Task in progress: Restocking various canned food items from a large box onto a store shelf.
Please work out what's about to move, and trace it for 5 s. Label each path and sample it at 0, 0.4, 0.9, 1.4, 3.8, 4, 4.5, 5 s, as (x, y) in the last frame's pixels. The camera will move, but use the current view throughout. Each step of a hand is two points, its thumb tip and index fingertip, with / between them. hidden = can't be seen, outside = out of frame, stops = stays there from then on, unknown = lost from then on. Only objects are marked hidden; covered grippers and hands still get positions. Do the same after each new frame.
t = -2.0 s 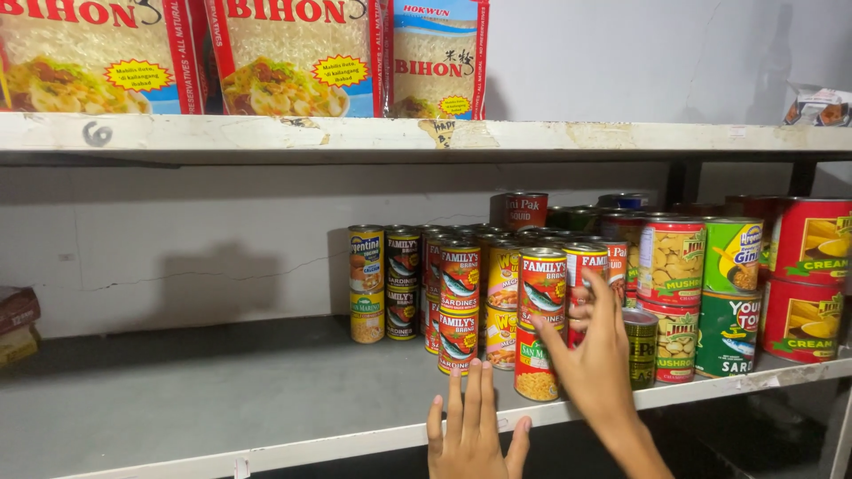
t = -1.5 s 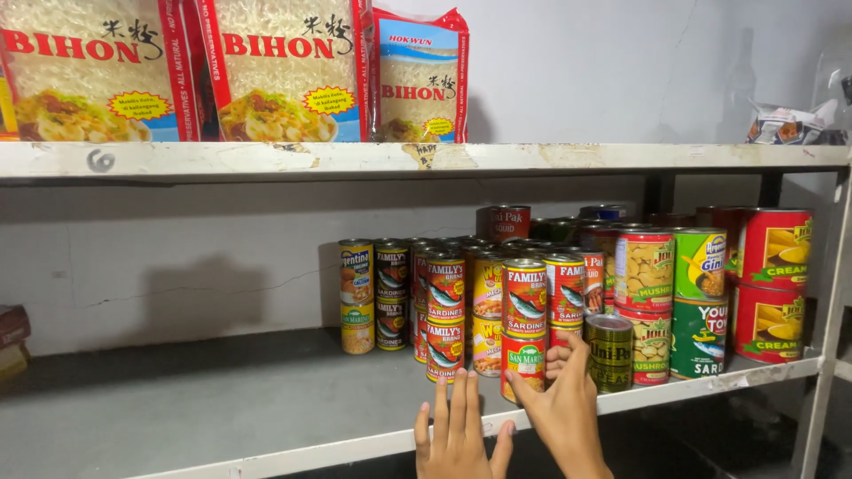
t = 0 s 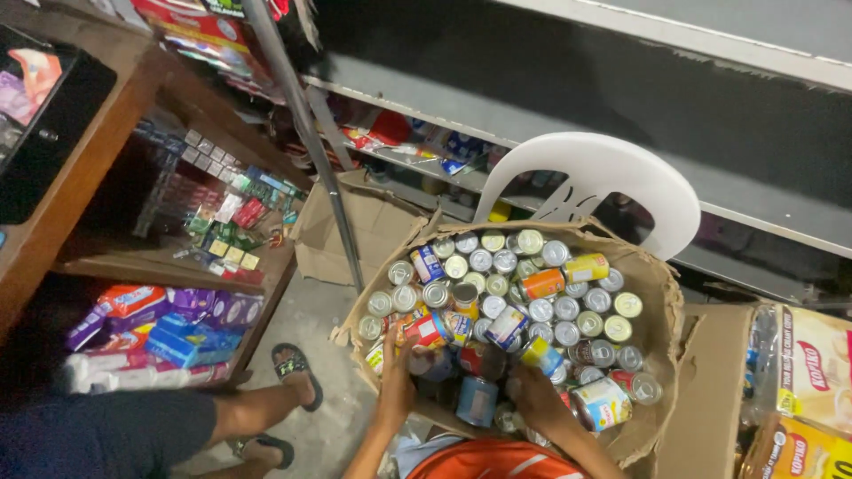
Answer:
yellow Wow Ulam can with green stripe: hidden hidden hidden hidden (556, 268) (674, 250) hidden hidden
yellow Wow Ulam can: hidden hidden hidden (438, 303) (717, 352) outside hidden outside
left hand: (404, 377)/(414, 335) (398, 406)/(400, 365) (399, 332)/(385, 310) (391, 317)/(388, 295) (533, 241)/(545, 248) (636, 209)/(622, 219) unknown
right hand: (514, 389)/(510, 372) (508, 380)/(505, 364) (424, 323)/(418, 295) (445, 326)/(447, 289) (730, 370)/(701, 321) outside unknown

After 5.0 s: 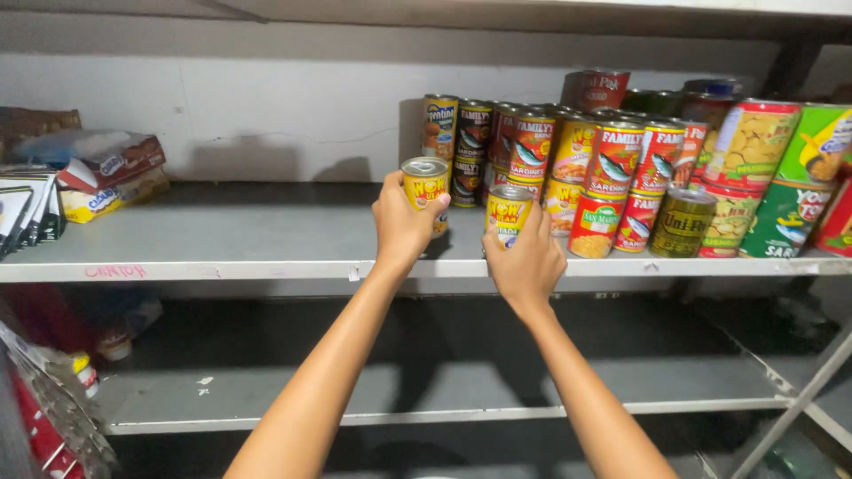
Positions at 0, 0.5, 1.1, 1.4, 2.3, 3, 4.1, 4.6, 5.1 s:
yellow Wow Ulam can with green stripe: (426, 194) (454, 201) (454, 209) (454, 209) (454, 209) (454, 209) (454, 209) (454, 209) hidden
yellow Wow Ulam can: (509, 217) (495, 229) (487, 236) (474, 228) (464, 159) (465, 156) (462, 152) (462, 152) hidden
left hand: (445, 194)/(411, 172) (468, 204)/(442, 188) (454, 221)/(427, 200) (449, 237)/(429, 248) (448, 244)/(430, 259) (448, 245)/(429, 260) (470, 260)/(449, 270) (461, 391)/(483, 349) outside
right hand: (486, 228)/(531, 201) (476, 241)/(525, 210) (466, 251)/(517, 217) (466, 238)/(498, 197) (457, 161)/(460, 120) (460, 162)/(453, 123) (454, 195)/(441, 168) (553, 393)/(534, 361) outside

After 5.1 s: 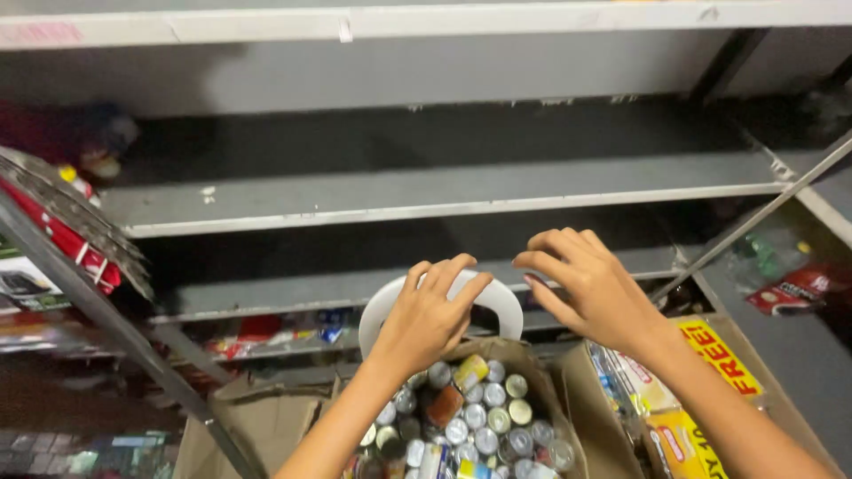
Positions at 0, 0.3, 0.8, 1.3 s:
left hand: (466, 312)/(485, 275) (450, 406)/(457, 376) (430, 461)/(440, 434) outside
right hand: (529, 291)/(521, 267) (510, 384)/(503, 368) (529, 423)/(527, 409) (507, 402)/(515, 391)

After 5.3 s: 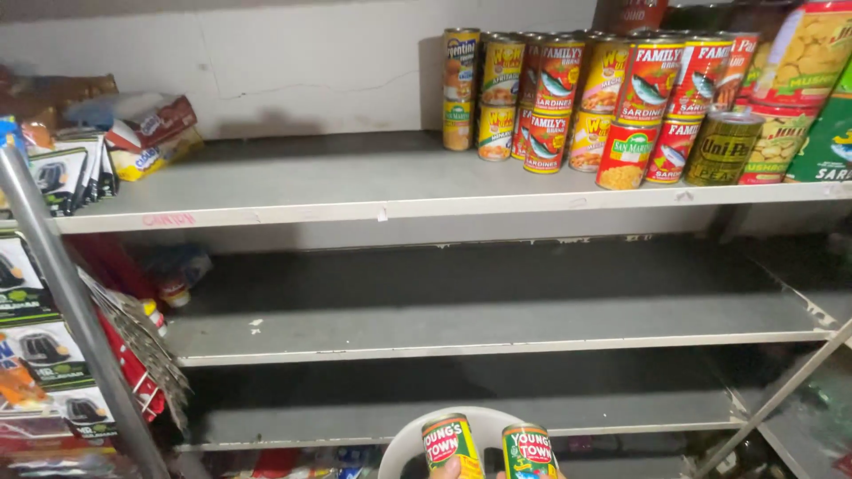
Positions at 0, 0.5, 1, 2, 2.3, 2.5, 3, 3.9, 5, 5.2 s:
green Young's Town sardine can: hidden (574, 323) (530, 161) (469, 146) (463, 141) (464, 145) (461, 142) (455, 136) stops
green Young's Town sardine can: hidden (464, 299) (432, 144) (420, 132) (416, 132) (415, 133) (416, 131) (439, 53) (450, 74) (452, 75)

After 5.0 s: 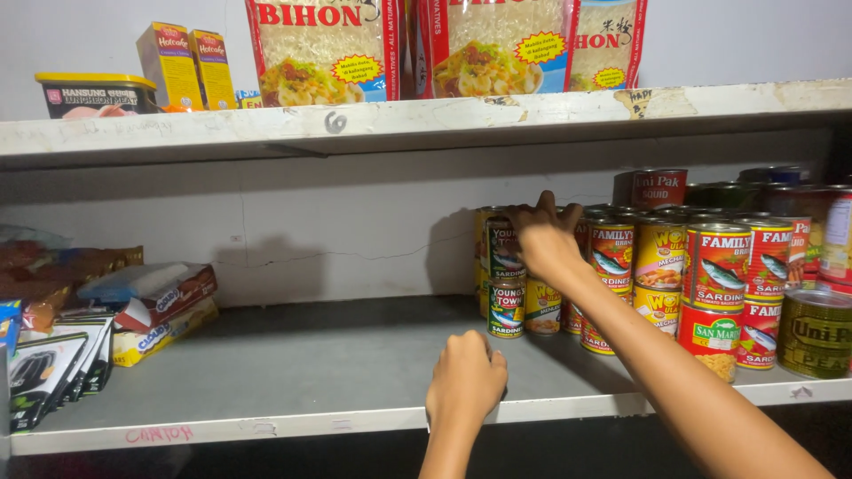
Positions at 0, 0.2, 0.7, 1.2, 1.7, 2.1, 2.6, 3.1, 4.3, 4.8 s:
left hand: (497, 356)/(485, 359) (497, 352)/(485, 357) (497, 351)/(485, 355) (497, 348)/(485, 355) (504, 344)/(494, 353) (512, 396)/(496, 376) outside outside outside outside
right hand: (502, 250)/(507, 212) (502, 252)/(511, 214) (511, 252)/(514, 210) (510, 256)/(516, 213) (539, 365)/(539, 356) (542, 386)/(546, 389) outside outside outside outside

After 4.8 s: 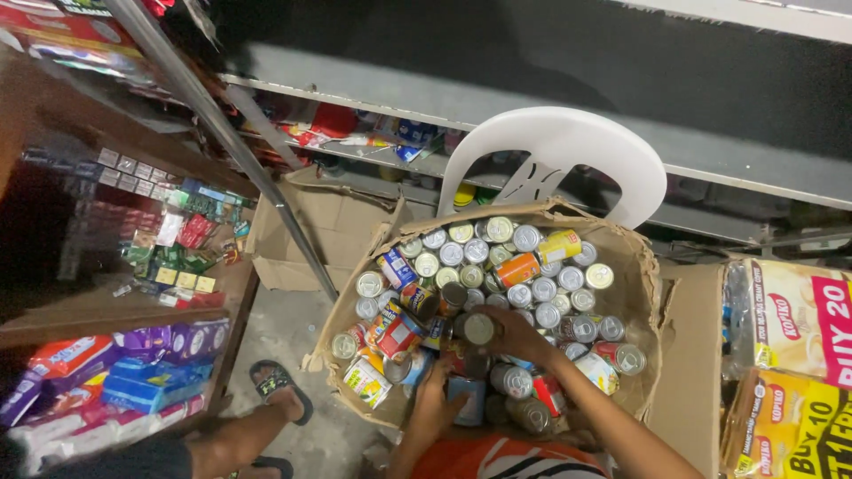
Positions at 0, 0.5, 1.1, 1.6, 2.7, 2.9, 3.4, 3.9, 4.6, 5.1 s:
blue and white labeled can: (477, 330) (472, 379) (478, 386) (472, 380) (600, 383) (572, 347) (657, 290) outside outside hidden
orange labeled can: (516, 270) (516, 270) (513, 264) (519, 293) (741, 345) (720, 325) (736, 316) outside hidden hidden
left hand: (466, 395)/(452, 356) (488, 377)/(484, 370) (484, 370)/(485, 382) (477, 367)/(478, 368) (608, 390)/(597, 344) (568, 329)/(573, 311) (648, 241)/(645, 230) outside/(791, 20) outside unknown
right hand: (479, 354)/(472, 311) (481, 350)/(479, 352) (515, 283)/(510, 253) (522, 313)/(531, 289) (676, 364)/(690, 324) (691, 312)/(668, 292) (755, 295)/(722, 250) outside unknown

